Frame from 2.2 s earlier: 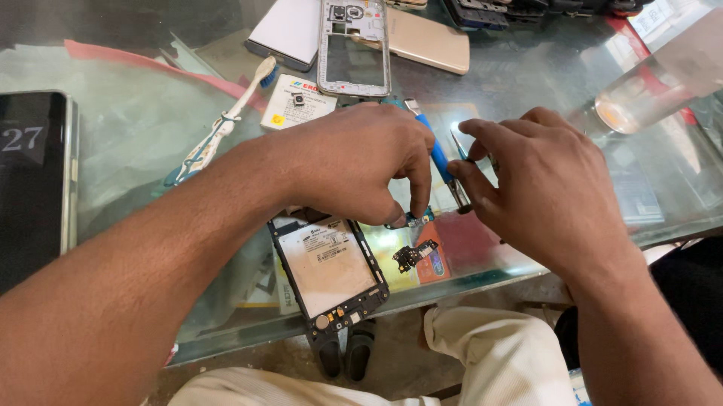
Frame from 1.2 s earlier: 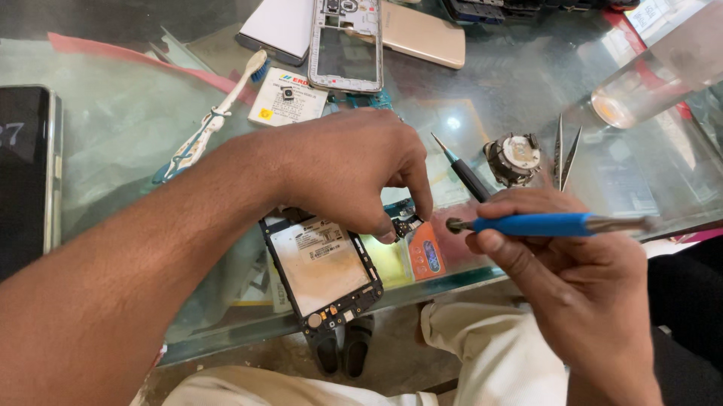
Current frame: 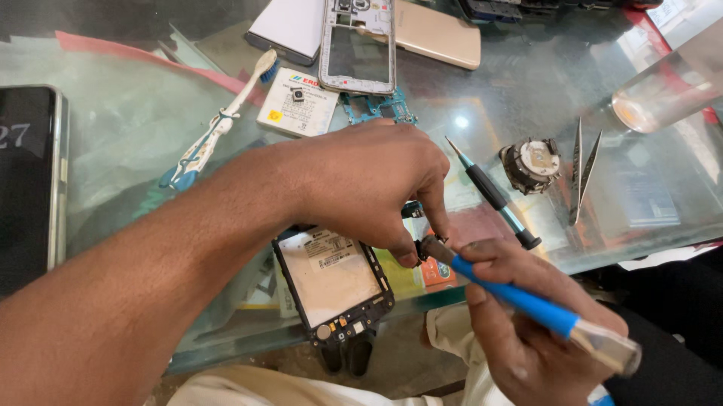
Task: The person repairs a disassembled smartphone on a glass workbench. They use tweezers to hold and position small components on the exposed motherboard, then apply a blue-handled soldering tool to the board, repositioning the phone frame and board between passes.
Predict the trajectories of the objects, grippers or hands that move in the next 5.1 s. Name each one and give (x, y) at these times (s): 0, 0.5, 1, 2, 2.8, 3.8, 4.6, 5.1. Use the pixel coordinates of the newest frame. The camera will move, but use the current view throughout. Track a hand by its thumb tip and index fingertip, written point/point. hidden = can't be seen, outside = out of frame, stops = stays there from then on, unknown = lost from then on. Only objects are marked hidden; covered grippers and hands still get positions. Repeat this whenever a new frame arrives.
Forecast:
blue-handled double-ended metal tool: (522, 302) (519, 308) (518, 338) (539, 296) (532, 298) (517, 322) (514, 333) (506, 330)
left hand: (400, 268)/(447, 235) (399, 268)/(441, 238) (398, 265)/(445, 234) (399, 268)/(441, 240) (396, 260)/(415, 244) (402, 262)/(408, 244) (405, 266)/(417, 241) (402, 262)/(395, 234)
right hand: (488, 280)/(500, 263) (480, 287)/(491, 270) (488, 332)/(487, 320) (507, 306)/(514, 307) (488, 287)/(503, 270) (476, 286)/(482, 272) (470, 286)/(472, 274) (452, 296)/(453, 283)

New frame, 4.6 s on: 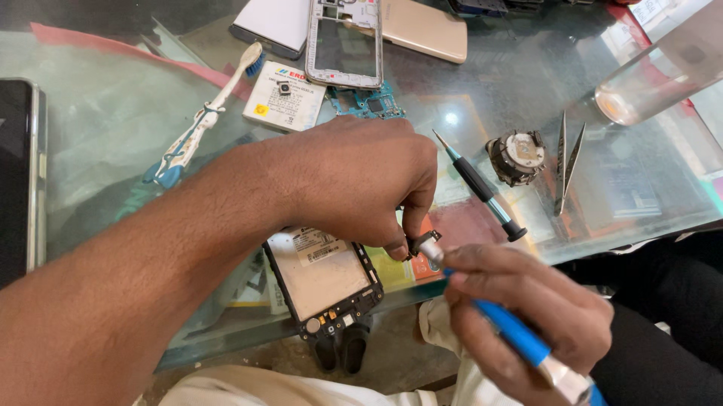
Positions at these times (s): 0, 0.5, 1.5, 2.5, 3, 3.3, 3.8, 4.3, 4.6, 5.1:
blue-handled double-ended metal tool: (502, 321) (494, 319) (510, 287) (514, 284) (519, 272) (517, 271) (516, 272) (549, 274) (544, 277) (554, 290)
left hand: (395, 259)/(406, 234) (392, 255)/(385, 227) (374, 232)/(379, 232) (395, 255)/(388, 239) (396, 239)/(390, 236) (407, 259)/(397, 228) (405, 260)/(392, 231) (401, 256)/(391, 228) (404, 252)/(388, 228) (401, 253)/(385, 229)
right hand: (459, 278)/(460, 265) (441, 287)/(442, 275) (465, 263)/(477, 252) (463, 265)/(477, 253) (466, 253)/(486, 249) (461, 253)/(485, 248) (465, 250)/(485, 243) (490, 260)/(505, 262) (497, 266)/(511, 268) (493, 272)/(507, 274)

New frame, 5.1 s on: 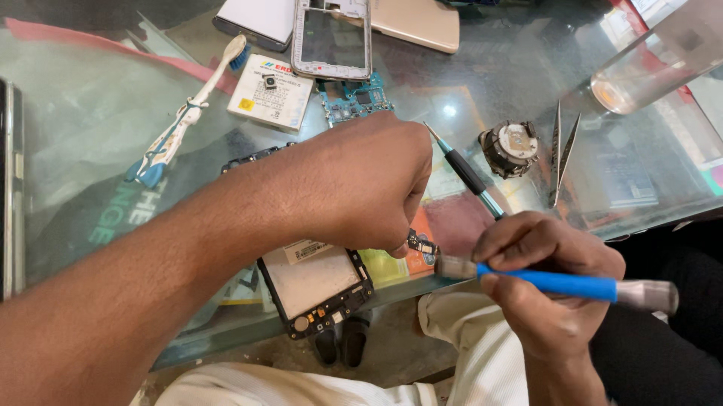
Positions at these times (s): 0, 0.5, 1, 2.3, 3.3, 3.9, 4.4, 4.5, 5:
blue-handled double-ended metal tool: (549, 282) (540, 279) (537, 265) (523, 260) (521, 290) (507, 270) (530, 338) (527, 323) (530, 301)
small black circuit board: (421, 244) (420, 243) (410, 243) (413, 237) (413, 236) (427, 197) (413, 212) (407, 221) (408, 239)
left hand: (395, 247)/(378, 224) (398, 254)/(387, 221) (389, 223)/(399, 208) (393, 259)/(386, 225) (396, 265)/(383, 228) (413, 202)/(405, 187) (401, 206)/(422, 208) (387, 211)/(408, 217) (371, 231)/(425, 220)
right hand: (488, 266)/(502, 267) (480, 273)/(488, 264) (485, 253)/(498, 241) (480, 247)/(497, 250) (474, 259)/(491, 260) (454, 249)/(467, 233) (460, 314)/(459, 290) (476, 313)/(475, 294) (464, 278)/(470, 254)

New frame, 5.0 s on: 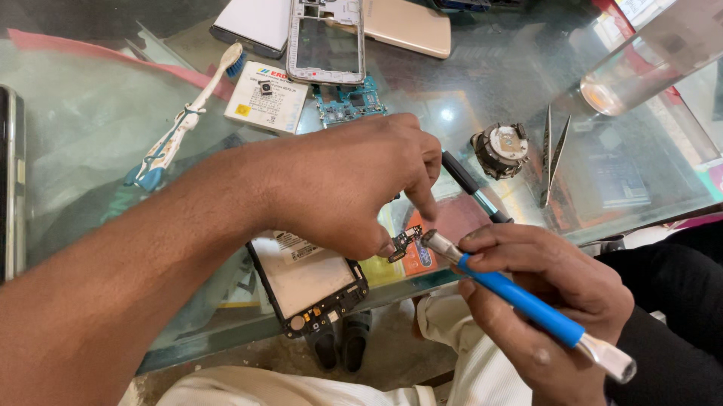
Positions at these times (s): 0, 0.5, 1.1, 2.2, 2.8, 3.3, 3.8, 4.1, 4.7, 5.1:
blue-handled double-ended metal tool: (523, 300) (505, 280) (503, 270) (502, 275) (522, 275) (496, 272) (512, 295) (506, 283) (516, 296) (530, 294)
small black circuit board: (403, 241) (409, 242) (410, 243) (411, 240) (411, 240) (410, 245) stops
left hand: (366, 233)/(420, 221) (384, 243)/(403, 230) (388, 240)/(420, 228) (394, 239)/(418, 226) (387, 233)/(417, 222) (381, 232)/(418, 229) (389, 240)/(421, 233) (391, 243)/(420, 230) (392, 241)/(416, 234) (384, 235)/(418, 232)
right hand: (458, 279)/(464, 255) (454, 269)/(464, 255) (442, 258)/(456, 251) (457, 265)/(461, 252) (452, 261)/(455, 258) (445, 257)/(452, 251) (456, 264)/(467, 252) (449, 262)/(465, 255) (452, 270)/(469, 260) (456, 280)/(472, 271)

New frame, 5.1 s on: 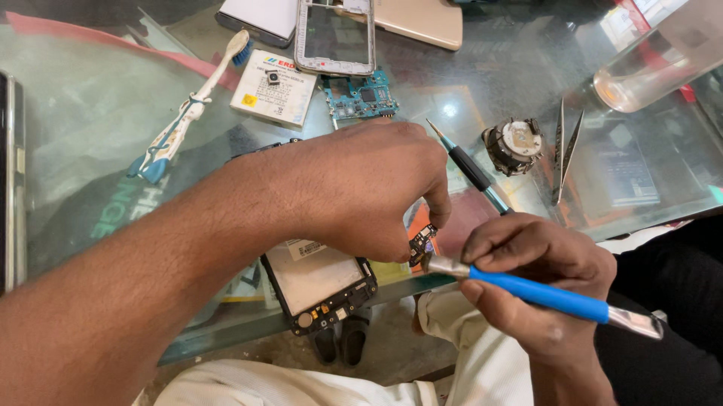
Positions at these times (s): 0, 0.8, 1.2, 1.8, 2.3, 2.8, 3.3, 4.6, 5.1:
blue-handled double-ended metal tool: (539, 293) (526, 281) (525, 281) (523, 276) (539, 269) (527, 276) (510, 295) (513, 308) (511, 269)
left hand: (390, 230)/(425, 228) (411, 237)/(434, 224) (400, 240)/(429, 230) (411, 230)/(431, 201) (385, 236)/(395, 245) (389, 233)/(383, 236) (395, 242)/(395, 243) (395, 237)/(395, 237) (375, 224)/(373, 221)
right hand: (463, 278)/(480, 268) (465, 256)/(479, 254) (459, 255)/(481, 252) (463, 251)/(481, 248) (483, 250)/(495, 236) (466, 255)/(479, 243) (450, 251)/(464, 240) (460, 269)/(472, 258) (455, 249)/(468, 236)

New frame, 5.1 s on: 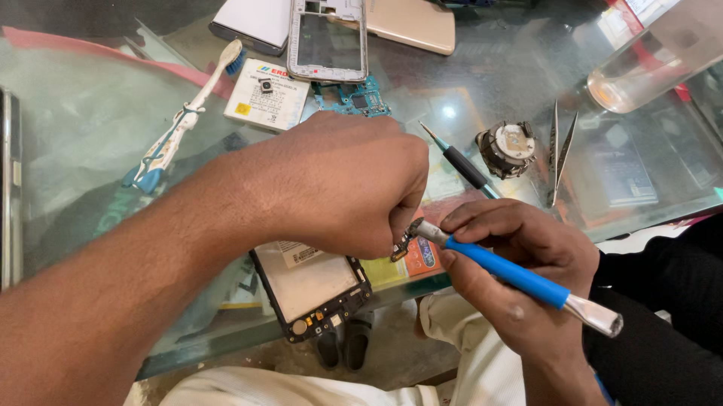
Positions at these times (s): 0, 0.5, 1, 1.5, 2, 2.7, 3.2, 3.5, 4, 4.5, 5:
blue-handled double-ended metal tool: (508, 271) (498, 263) (495, 257) (478, 285) (480, 269) (487, 272) (512, 246) (516, 236) (529, 250) (516, 261) (510, 250)
small black circuit board: (403, 242) (400, 225) (397, 225) (401, 223) (399, 226) (398, 229) (398, 218) (398, 218) (402, 224) (409, 236) (408, 230)
left hand: (372, 228)/(369, 226) (381, 245)/(419, 203) (365, 241)/(405, 206) (372, 239)/(406, 203) (368, 240)/(406, 208) (368, 240)/(380, 187) (401, 142)/(398, 140) (403, 263)/(399, 248) (465, 309)/(405, 249) (432, 286)/(427, 259) (435, 289)/(430, 265)
right hand: (452, 251)/(464, 239) (444, 249)/(455, 237) (444, 243)/(454, 231) (425, 252)/(436, 241) (430, 245)/(443, 237) (438, 246)/(454, 235) (459, 231)/(467, 217) (458, 223)/(469, 205) (459, 227)/(471, 208) (448, 243)/(459, 223) (441, 240)/(451, 217)

